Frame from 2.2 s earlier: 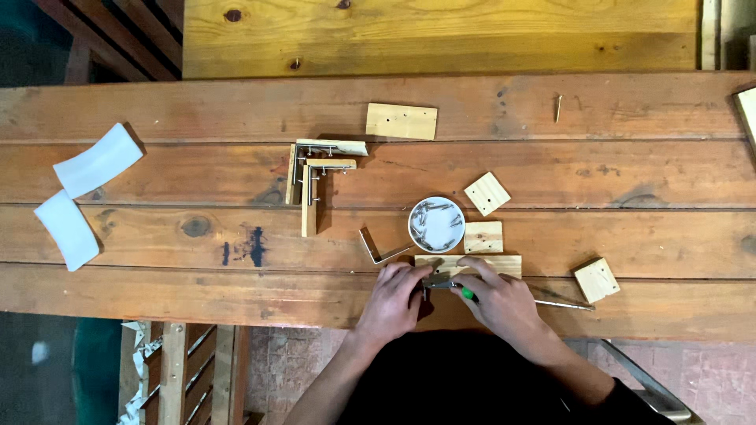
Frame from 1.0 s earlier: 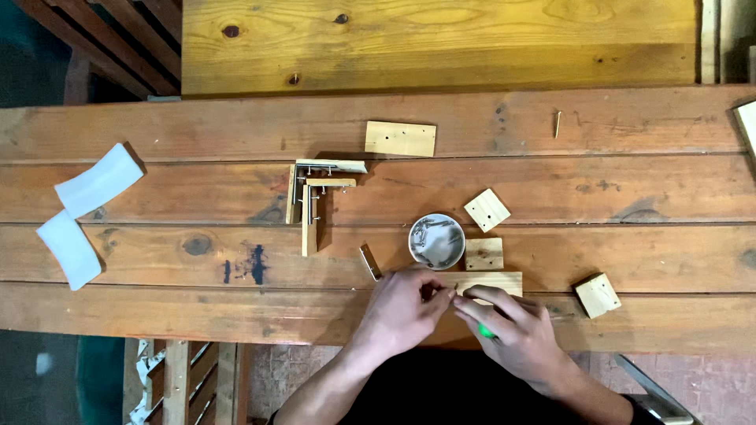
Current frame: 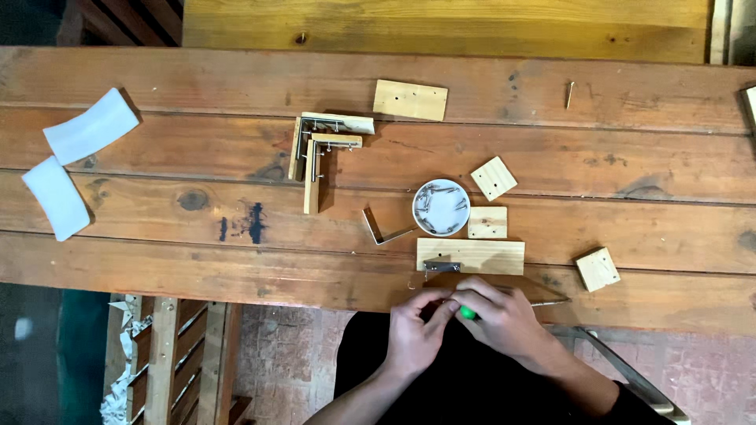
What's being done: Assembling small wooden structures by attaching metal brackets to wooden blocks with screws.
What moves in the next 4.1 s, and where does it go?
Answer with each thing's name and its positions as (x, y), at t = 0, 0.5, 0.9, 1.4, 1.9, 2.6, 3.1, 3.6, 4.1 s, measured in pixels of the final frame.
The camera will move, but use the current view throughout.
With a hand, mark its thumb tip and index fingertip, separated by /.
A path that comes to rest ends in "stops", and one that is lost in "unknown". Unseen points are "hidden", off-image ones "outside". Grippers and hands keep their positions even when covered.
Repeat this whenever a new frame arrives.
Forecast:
small metal screw: (448, 300) (443, 295) (438, 292) (443, 285) (428, 276) stops
left hand: (454, 304)/(453, 295) (447, 301)/(449, 290) (436, 294)/(436, 292) (445, 298)/(445, 288) (430, 305)/(433, 286) (429, 274)/(433, 264) (427, 272)/(431, 266) stops
right hand: (460, 305)/(454, 300) (449, 307)/(450, 296) (447, 297)/(445, 283) (446, 287)/(447, 283) (441, 272)/(443, 274) (440, 270)/(440, 274) (439, 271)/(441, 271) stops

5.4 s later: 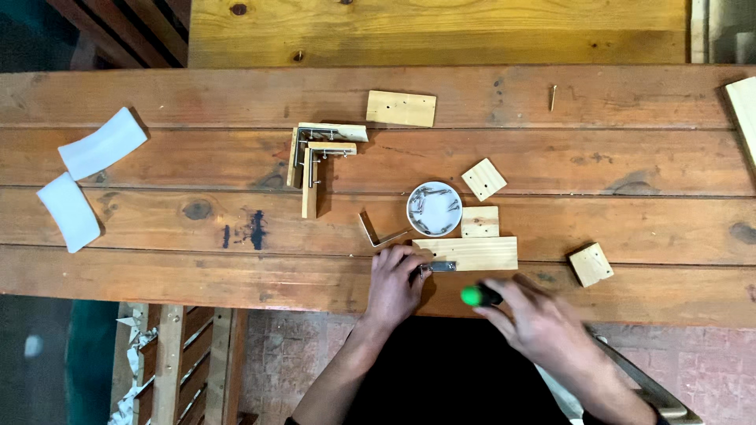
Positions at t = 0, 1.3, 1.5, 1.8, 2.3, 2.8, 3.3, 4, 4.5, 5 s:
green and black handled screwdriver: (487, 296) (458, 289) (452, 289) (449, 283) (447, 298) (449, 289) (446, 311) (436, 304) (448, 297) (444, 301)
right hand: (480, 313)/(487, 288) (440, 305)/(452, 280) (433, 300)/(446, 277) (430, 303)/(438, 270) (439, 327)/(427, 298) (423, 301)/(439, 285) (465, 345)/(433, 317) (420, 343)/(425, 298) (428, 316)/(452, 289) (440, 331)/(417, 294)

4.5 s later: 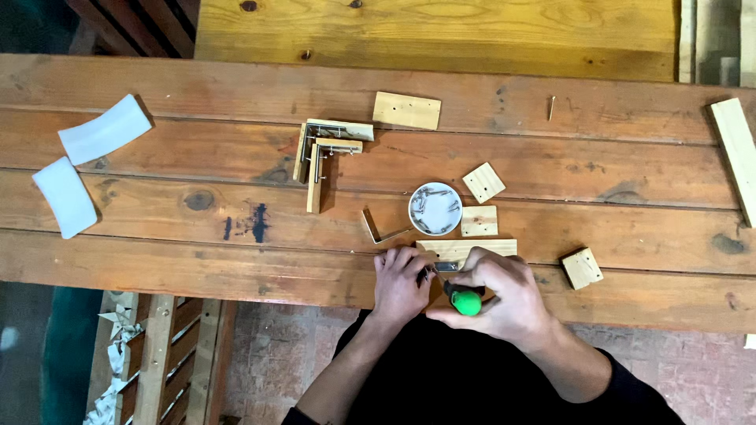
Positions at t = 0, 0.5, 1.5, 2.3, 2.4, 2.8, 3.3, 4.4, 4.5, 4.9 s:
right hand: (433, 308)/(456, 282) (448, 319)/(425, 284) (472, 338)/(454, 291) (494, 313)/(454, 283) (494, 313)/(455, 282) (491, 310)/(454, 280) (462, 310)/(457, 285) (455, 318)/(459, 287) (452, 316)/(461, 282) (433, 310)/(466, 286)

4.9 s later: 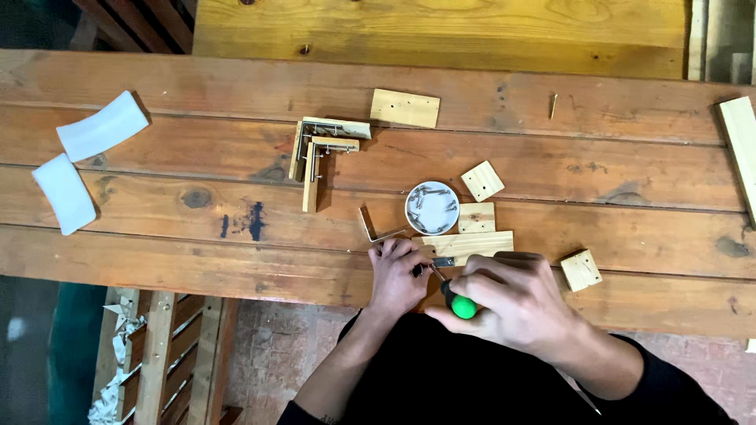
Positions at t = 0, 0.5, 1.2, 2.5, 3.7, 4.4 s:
green and black handled screwdriver: (448, 288) (453, 298) (447, 292) (455, 290) (450, 298) (464, 294)
right hand: (425, 313)/(459, 291) (440, 331)/(448, 302) (425, 316)/(454, 293) (432, 324)/(450, 288) (430, 319)/(443, 299) (445, 336)/(458, 290)

